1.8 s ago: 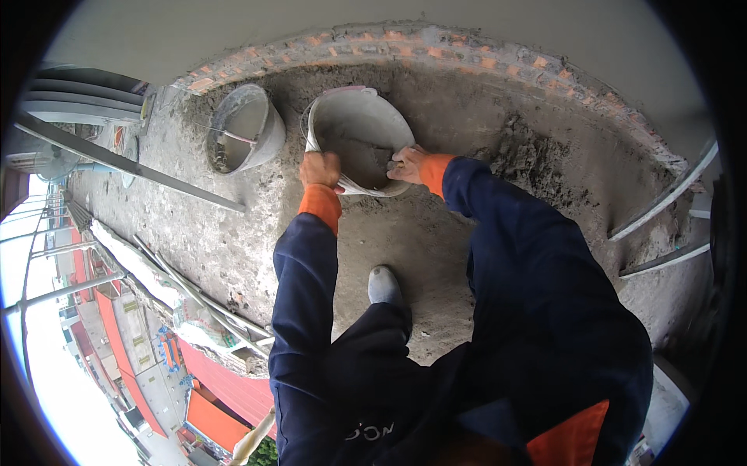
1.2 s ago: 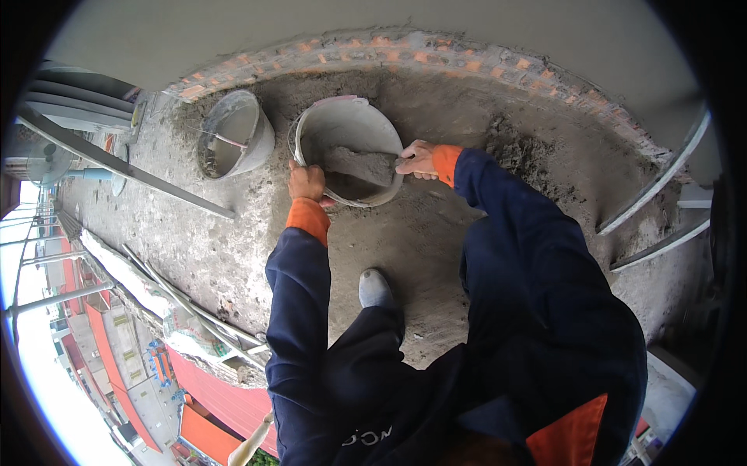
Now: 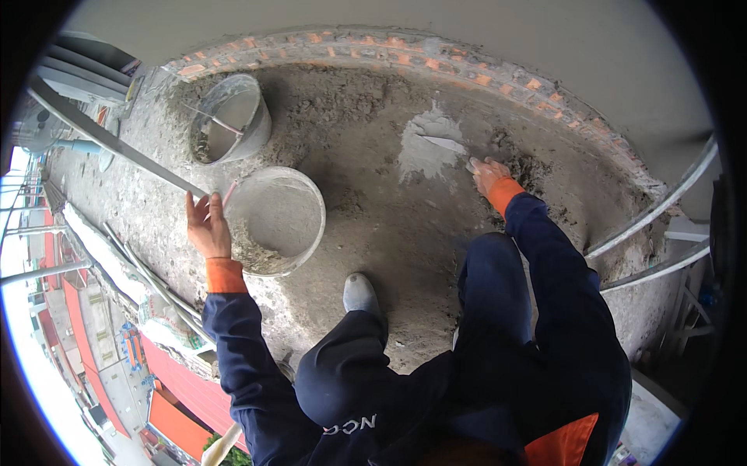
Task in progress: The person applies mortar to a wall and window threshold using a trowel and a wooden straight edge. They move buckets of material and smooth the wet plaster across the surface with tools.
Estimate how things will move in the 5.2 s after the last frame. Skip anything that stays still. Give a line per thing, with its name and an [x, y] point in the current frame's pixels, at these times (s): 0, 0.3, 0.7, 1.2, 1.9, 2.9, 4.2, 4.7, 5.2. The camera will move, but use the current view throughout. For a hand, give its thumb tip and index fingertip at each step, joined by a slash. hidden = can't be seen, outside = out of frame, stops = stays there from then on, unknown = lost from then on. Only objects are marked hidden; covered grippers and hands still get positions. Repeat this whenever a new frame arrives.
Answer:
wooden-handled trowel: [451, 148] [454, 157] [458, 162] [458, 161] [456, 163] [475, 155] [463, 141] [453, 127] [450, 160]
cement-stained sponge: hidden hidden hidden hidden [209, 118] [240, 72] [408, 77] [400, 71] [416, 78]
left hand: [214, 197]/[189, 194] [256, 109]/[247, 101] [239, 140]/[228, 121] [231, 137]/[229, 123] [207, 115]/[202, 113] [229, 62]/[236, 60] [413, 71]/[407, 65] [382, 60]/[394, 54] [409, 68]/[413, 65]
right hand: [478, 177]/[475, 162] [492, 187]/[487, 170] [490, 193]/[488, 175] [478, 197]/[478, 183] [475, 194]/[476, 183] [486, 191]/[495, 177] [456, 169]/[469, 164] [458, 161]/[466, 149] [449, 194]/[455, 186]

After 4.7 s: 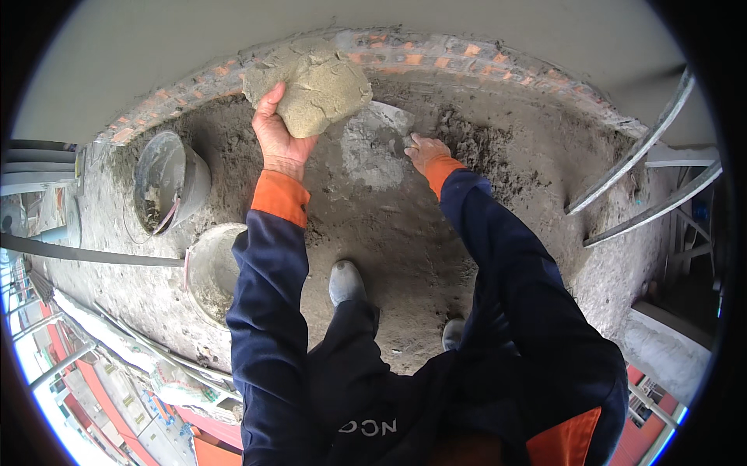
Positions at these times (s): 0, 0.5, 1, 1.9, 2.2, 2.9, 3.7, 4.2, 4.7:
wooden-handled trowel: [393, 119] [398, 155] [394, 161] [391, 190] [384, 187] [371, 180] [416, 169] [382, 161] [380, 125]
cement-stained sponge: [307, 89] [330, 89] [323, 94] [306, 92] [274, 102] [278, 113] [316, 95] [302, 99] [286, 113]
left hand: [281, 85]/[296, 70] [317, 81]/[324, 73] [322, 85]/[327, 79] [307, 82]/[311, 76] [265, 93]/[277, 84] [274, 102]/[283, 95] [315, 84]/[319, 78] [294, 86]/[305, 81] [271, 99]/[288, 92]
right hand: [408, 154]/[413, 138] [405, 193]/[411, 181] [417, 193]/[417, 182] [409, 224]/[418, 208] [394, 199]/[401, 195] [387, 184]/[384, 197] [410, 196]/[423, 189] [396, 199]/[399, 183] [392, 151]/[398, 141]

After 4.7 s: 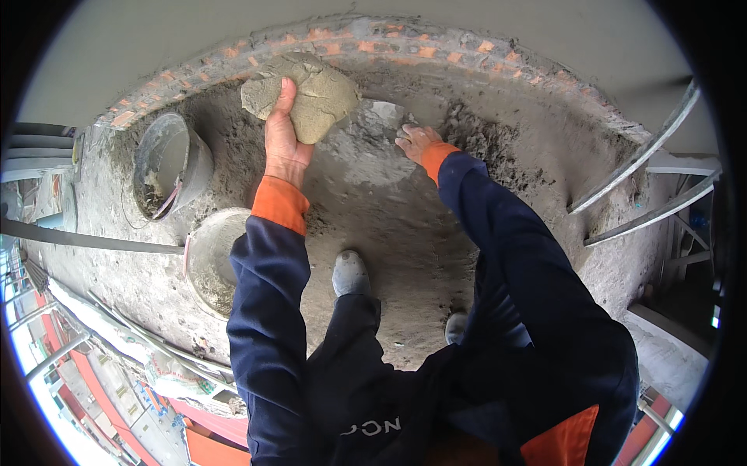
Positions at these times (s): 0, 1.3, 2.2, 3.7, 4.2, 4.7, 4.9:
wooden-handled trowel: [390, 115] [402, 135] [405, 168] [388, 152] [385, 122] [350, 114] [376, 129]
cement-stained sponge: [300, 96] [328, 109] [366, 121] [302, 104] [250, 116] [127, 171] [141, 169]
left hand: [287, 80]/[303, 75] [345, 104]/[329, 92] [380, 122]/[372, 114] [310, 90]/[300, 82] [252, 106]/[253, 95] [127, 156]/[128, 166] [150, 161]/[139, 175]
right hand: [401, 142]/[407, 132] [411, 171]/[419, 156] [417, 206]/[422, 193] [406, 184]/[411, 170] [408, 141]/[415, 128] [381, 128]/[380, 114] [413, 136]/[407, 121]

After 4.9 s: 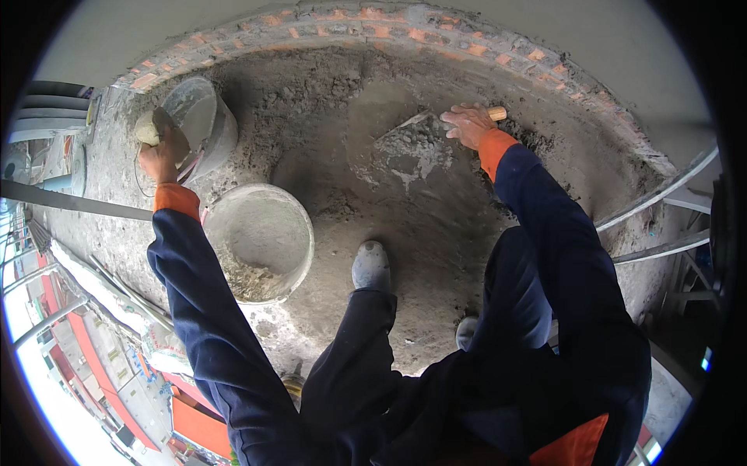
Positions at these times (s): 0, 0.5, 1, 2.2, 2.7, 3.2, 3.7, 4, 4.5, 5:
wooden-handled trowel: [414, 120] [430, 145] [457, 179] [368, 199] [409, 162] [448, 134] [433, 139] [437, 133] [455, 138] [338, 229]
cement-stained sponge: [160, 133] [199, 124] [218, 134] hidden hidden hidden hidden hidden hidden hidden
left hand: [170, 126]/[157, 140] [193, 137]/[182, 129] [314, 227]/[291, 174] [505, 341]/[522, 308] [502, 337]/[521, 307] [503, 334]/[521, 309] [508, 333]/[530, 304] [509, 332]/[528, 303] [514, 334]/[524, 311] [513, 338]/[526, 313]
right hand: [452, 133]/[447, 116] [438, 179]/[448, 166] [438, 208]/[449, 202] [383, 213]/[392, 210] [424, 167]/[414, 183] [443, 158]/[457, 145] [434, 164]/[448, 160] [439, 160]/[452, 158] [453, 162]/[464, 160] [357, 239]/[368, 233]

